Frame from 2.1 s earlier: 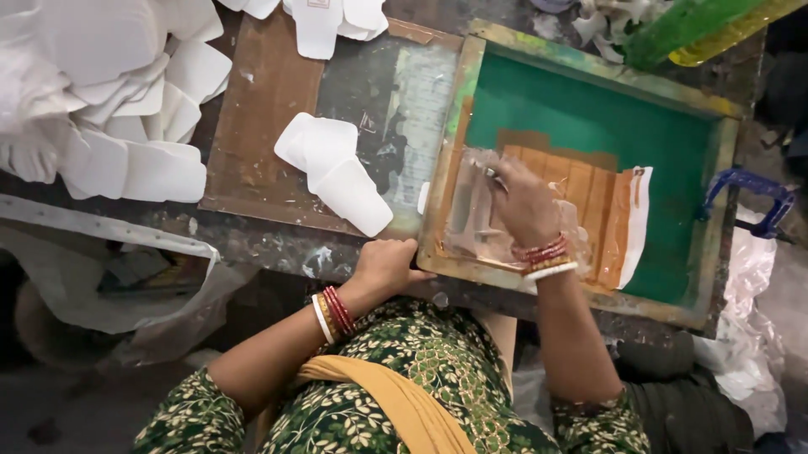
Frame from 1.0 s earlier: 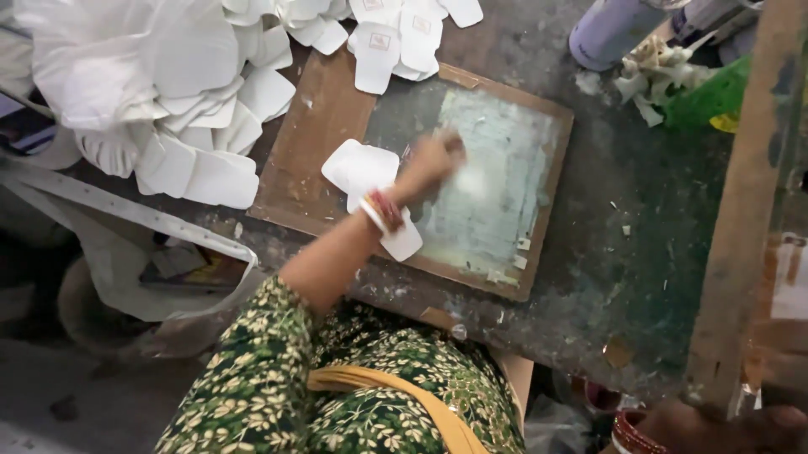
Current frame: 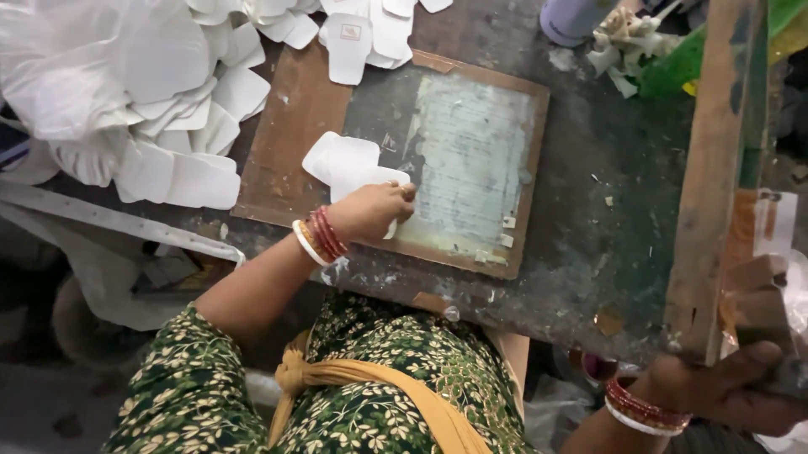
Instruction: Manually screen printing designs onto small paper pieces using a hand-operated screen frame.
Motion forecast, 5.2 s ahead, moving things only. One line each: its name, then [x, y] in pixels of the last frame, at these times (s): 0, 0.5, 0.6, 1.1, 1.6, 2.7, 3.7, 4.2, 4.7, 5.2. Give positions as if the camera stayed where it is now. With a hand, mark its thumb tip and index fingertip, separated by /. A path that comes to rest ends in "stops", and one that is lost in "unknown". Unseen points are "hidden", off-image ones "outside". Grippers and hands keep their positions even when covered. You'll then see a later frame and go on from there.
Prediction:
wooden screen frame with green mesh: [726, 177] [723, 181] [716, 182] [706, 176] [718, 193] [593, 199] [727, 180] [726, 187] [725, 193] [723, 199]
small squeegee: [757, 303] [753, 297] [744, 294] [741, 294] [747, 306] [493, 194] [762, 319] [759, 316] [756, 314] [753, 311]
white paper piece: [389, 199] [390, 202] [394, 196] [436, 203] [455, 204] [436, 216] [476, 230] hidden hidden hidden
white paper piece: [353, 164] [353, 164] [353, 164] [353, 164] [353, 164] [353, 164] [353, 164] [355, 173] [395, 159] [471, 196]
left hand: [391, 220]/[396, 220] [392, 218]/[395, 203] [406, 223]/[398, 195] [419, 195]/[430, 168] [472, 235]/[483, 225] [440, 293]/[416, 275] [456, 218]/[454, 204] [367, 205]/[357, 177] [376, 173]/[377, 172] [476, 233]/[493, 221]
right hand: [761, 355]/[772, 342] [762, 343]/[764, 349] [753, 344]/[763, 342] [745, 334]/[754, 327] [764, 355]/[776, 352] [494, 205]/[490, 192] [737, 368]/[767, 347] unknown

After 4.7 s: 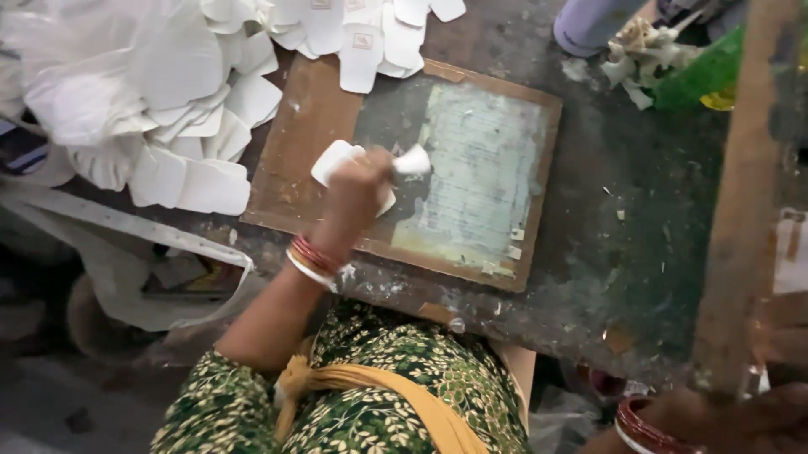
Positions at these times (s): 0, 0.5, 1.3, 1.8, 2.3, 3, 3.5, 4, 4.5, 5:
wooden screen frame with green mesh: [735, 204] [734, 209] [720, 202] [603, 199] [599, 206] [671, 165] [699, 176] [729, 189] [716, 182] [721, 179]
small squeegee: [765, 326] [763, 324] [741, 302] [562, 265] [502, 191] [667, 280] [695, 293] [724, 308] [754, 323] [754, 312]
white paper piece: [404, 163] [479, 201] [475, 225] [447, 215] [447, 215] [484, 224] hidden hidden hidden hidden
white paper piece: [386, 186] [386, 186] [386, 186] [386, 186] [386, 186] [386, 186] [386, 186] [378, 161] [396, 192] [376, 179]
white paper piece: hidden [339, 160] [339, 160] [339, 160] [339, 160] [339, 160] [361, 174] [385, 188] [411, 204] [377, 191]
left hand: [385, 176]/[386, 175] [483, 238]/[500, 226] [488, 264]/[499, 257] [448, 297]/[422, 283] [450, 295]/[425, 277] [466, 221]/[464, 198] [376, 99]/[364, 86] [391, 180]/[400, 150] [393, 190]/[386, 165] [384, 172]/[387, 177]

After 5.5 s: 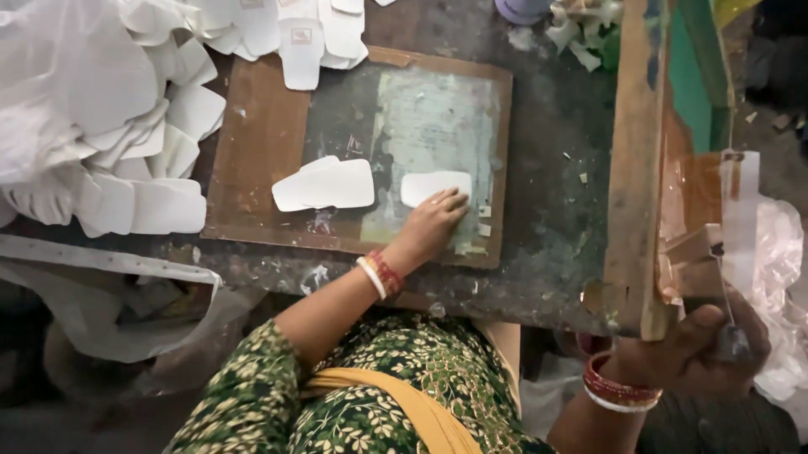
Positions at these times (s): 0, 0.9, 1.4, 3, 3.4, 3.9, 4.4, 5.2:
wooden screen frame with green mesh: [669, 151] [571, 170] [568, 171] [667, 143] [681, 138] [669, 149] [664, 150] [590, 157]
small squeegee: [697, 262] [470, 229] [461, 249] [698, 293] [711, 288] [699, 276] [693, 272] [566, 274]
white paper piece: [436, 189] [414, 207] [414, 207] hidden hidden hidden hidden hidden
white paper piece: [338, 184] [338, 184] [338, 184] [388, 217] [388, 219] [413, 204] [439, 205] [430, 214]
left hand: [453, 221]/[466, 205] [435, 286]/[408, 270] [429, 287]/[404, 272] [430, 241]/[432, 228] [413, 246]/[424, 211] [422, 195]/[430, 178] [462, 237]/[472, 224] [449, 273]/[453, 281]
right hand: [716, 311]/[727, 299] [477, 250]/[468, 227] [469, 283]/[450, 258] [629, 349]/[687, 330] [722, 332]/[737, 329] [716, 322]/[735, 315] [711, 321]/[730, 315] [559, 272]/[571, 261]

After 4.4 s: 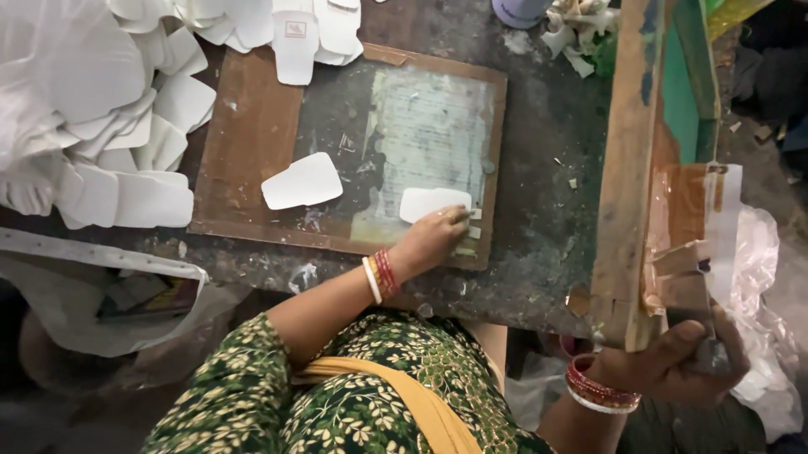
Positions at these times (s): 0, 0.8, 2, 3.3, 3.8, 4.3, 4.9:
wooden screen frame with green mesh: [659, 158] [587, 162] [558, 175] hidden hidden [728, 163] [734, 212]
small squeegee: [684, 277] [560, 277] [467, 247] hidden hidden hidden hidden
white paper piece with printed logo: hidden hidden hidden outside outside outside [404, 203]
left hand: [456, 238]/[467, 225] [444, 274]/[447, 281] [434, 292]/[410, 279] outside outside outside [392, 246]/[401, 237]
right hand: [701, 325]/[718, 320] [553, 275]/[565, 264] [473, 276]/[472, 257] unknown

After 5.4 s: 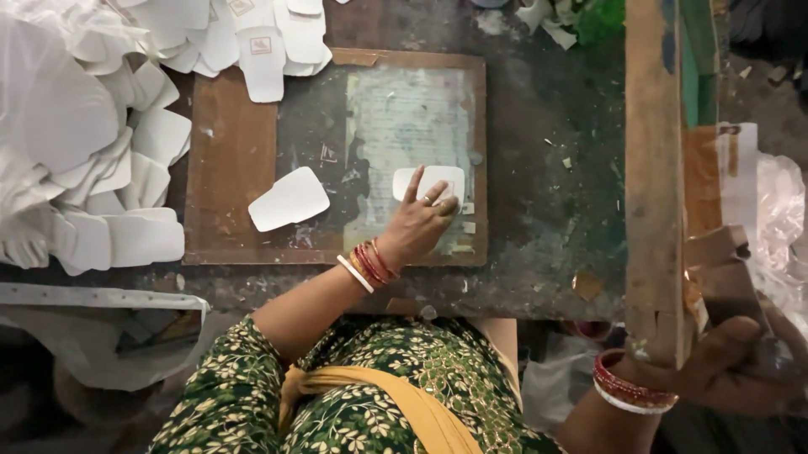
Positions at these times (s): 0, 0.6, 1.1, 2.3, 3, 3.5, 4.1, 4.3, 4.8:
wooden screen frame with green mesh: [675, 164] [667, 160] [627, 143] [548, 148] [636, 134] [671, 136] [652, 131] [656, 132] [654, 142]
small squeegee: [722, 267] [712, 257] [656, 235] [509, 236] [701, 242] [707, 247] [714, 253] stops
white paper piece: [289, 199] [289, 199] [289, 199] [289, 199] [289, 199] [293, 183] [432, 188] [427, 214] [425, 213]
white paper piece with printed logo: [428, 185] [427, 207] [419, 210] [419, 210] [426, 196] hidden hidden hidden hidden
left hand: [442, 220]/[453, 211] [444, 241]/[456, 232] [428, 281]/[451, 269] [430, 296]/[414, 283] [400, 185]/[396, 179] [316, 198]/[314, 188] [450, 217]/[464, 201] [447, 246]/[460, 226] [435, 250]/[455, 230]
right hand: [753, 329]/[772, 321] [743, 298]/[758, 288] [680, 280]/[689, 269] [512, 251]/[514, 239] [708, 299]/[743, 298] [742, 315]/[732, 310] [727, 301]/[716, 295] [729, 302]/[731, 303] [733, 298]/[746, 294]

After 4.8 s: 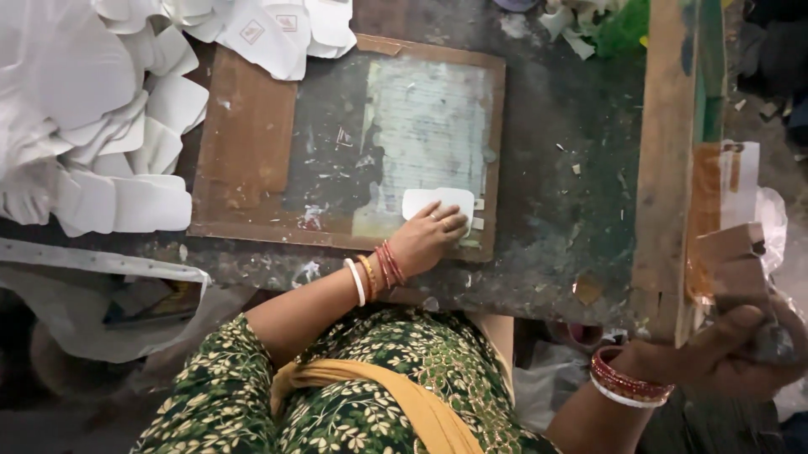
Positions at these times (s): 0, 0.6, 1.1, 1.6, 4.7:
wooden screen frame with green mesh: [684, 151] [685, 147] [561, 160] [553, 163] [719, 151]
small squeegee: [735, 265] [735, 255] [521, 236] [456, 164] hidden
white paper piece: [438, 206] [439, 202] [405, 203] [405, 203] hidden
left hand: [444, 244]/[466, 226] [454, 237]/[470, 225] [429, 281]/[410, 268] [421, 283]/[392, 268] [365, 205]/[361, 184]
right hand: [751, 310]/[763, 307] [755, 307]/[770, 296] [522, 243]/[526, 232] [458, 177]/[457, 170] [700, 323]/[706, 321]

